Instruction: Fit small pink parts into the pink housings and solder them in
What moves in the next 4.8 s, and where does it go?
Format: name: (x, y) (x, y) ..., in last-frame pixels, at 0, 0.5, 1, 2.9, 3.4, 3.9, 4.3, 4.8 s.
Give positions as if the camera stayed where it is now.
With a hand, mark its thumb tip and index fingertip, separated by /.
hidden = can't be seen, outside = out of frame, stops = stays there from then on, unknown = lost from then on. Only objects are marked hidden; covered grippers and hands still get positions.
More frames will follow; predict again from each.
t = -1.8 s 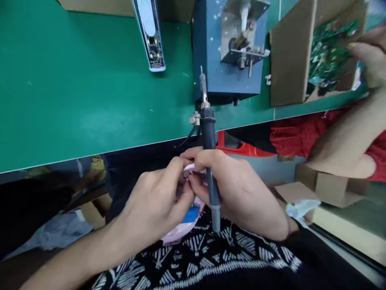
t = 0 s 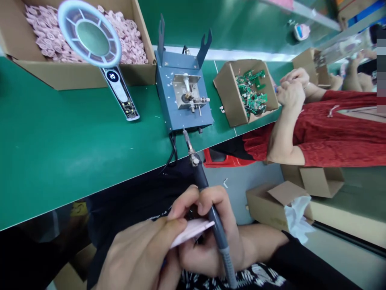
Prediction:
soldering iron: (205, 192) (235, 204) (195, 213) hidden hidden (219, 166) (214, 178) (225, 170)
pink housing with blue battery: (188, 234) (156, 226) (151, 226) (119, 221) (62, 99) hidden hidden hidden
pink housing with blue battery: hidden hidden (1, 145) (1, 145) (1, 145) (1, 145) (40, 155) (62, 158)
left hand: (168, 244)/(186, 231) (151, 201)/(153, 183) (146, 202)/(147, 185) (103, 216)/(96, 193) unknown
right hand: (172, 245)/(200, 219) (297, 251)/(243, 199) (215, 218)/(195, 216) unknown

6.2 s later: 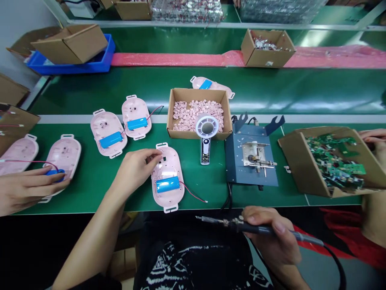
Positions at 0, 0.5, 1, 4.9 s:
soldering iron: (250, 228) (249, 224) (250, 223) (247, 272)
pink housing with blue battery: (167, 177) (167, 177) (168, 176) (199, 270)
small pink plastic part: (162, 155) (157, 162) (162, 162) (197, 236)
left hand: (160, 156)/(162, 152) (157, 164)/(156, 162) (161, 162)/(157, 164) (199, 239)/(202, 223)
right hand: (276, 223)/(251, 223) (273, 219)/(249, 220) (272, 217)/(248, 218) outside/(252, 284)

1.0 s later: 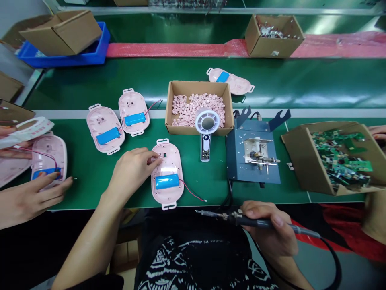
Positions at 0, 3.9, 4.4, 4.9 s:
soldering iron: (250, 222) (246, 270) (247, 268) hidden
pink housing with blue battery: (166, 173) (198, 266) stops
small pink plastic part: (161, 159) (196, 233) stops
left hand: (159, 159)/(155, 161) (198, 235)/(202, 220) stops
right hand: (273, 216)/(249, 217) outside/(251, 282) (276, 289)/(247, 273) unknown

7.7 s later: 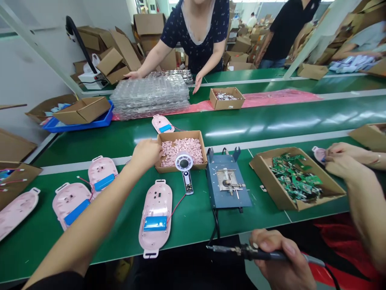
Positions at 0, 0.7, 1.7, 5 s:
soldering iron: (259, 254) (259, 243) (232, 245) outside
pink housing with blue battery: (156, 216) (156, 216) (157, 214) outside
left hand: (160, 153)/(156, 155) (161, 144)/(162, 147) (157, 196)/(159, 193) (188, 279)/(190, 254)
right hand: (286, 246)/(265, 250) (280, 236)/(261, 241) (254, 233)/(235, 241) outside

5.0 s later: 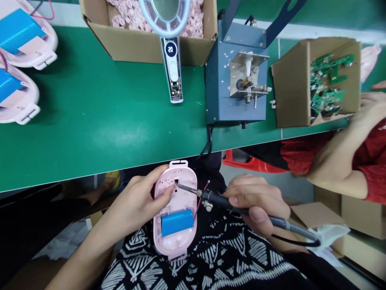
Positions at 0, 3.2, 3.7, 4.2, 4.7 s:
soldering iron: (224, 202) (261, 155) (257, 156) (253, 159) (247, 165)
pink housing with blue battery: (25, 34) (132, 135) (130, 133) (130, 133) (133, 134)
small pink plastic part: hidden hidden hidden (70, 0) (124, 104)
left hand: (173, 186)/(175, 167) (138, 153)/(138, 133) outside (78, 26)/(82, 15) (124, 109)/(129, 107)
right hand: (253, 214)/(235, 210) (291, 153)/(270, 156) unknown

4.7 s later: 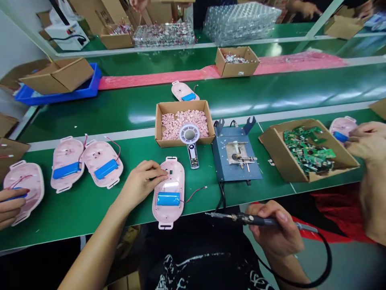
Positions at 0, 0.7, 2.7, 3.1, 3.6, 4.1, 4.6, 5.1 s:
soldering iron: (256, 221) (253, 213) (255, 227) (234, 234) (257, 254) (238, 258) (236, 255) (235, 254)
pink housing with blue battery: (168, 192) (168, 192) (201, 218) (207, 278) (205, 277) (197, 272) stops
small pink plastic part: (167, 173) (167, 173) hidden (205, 244) (202, 241) (192, 236) stops
left hand: (167, 177)/(169, 175) (169, 173)/(166, 173) (200, 227)/(201, 213) (207, 248)/(213, 225) (202, 247)/(207, 228) (192, 239)/(195, 222) stops
right hand: (279, 213)/(263, 219) (272, 205)/(258, 210) (298, 277)/(268, 251) (225, 258)/(228, 263) outside/(257, 276) (264, 272)/(239, 261) (258, 270)/(235, 259) (257, 266)/(234, 256)

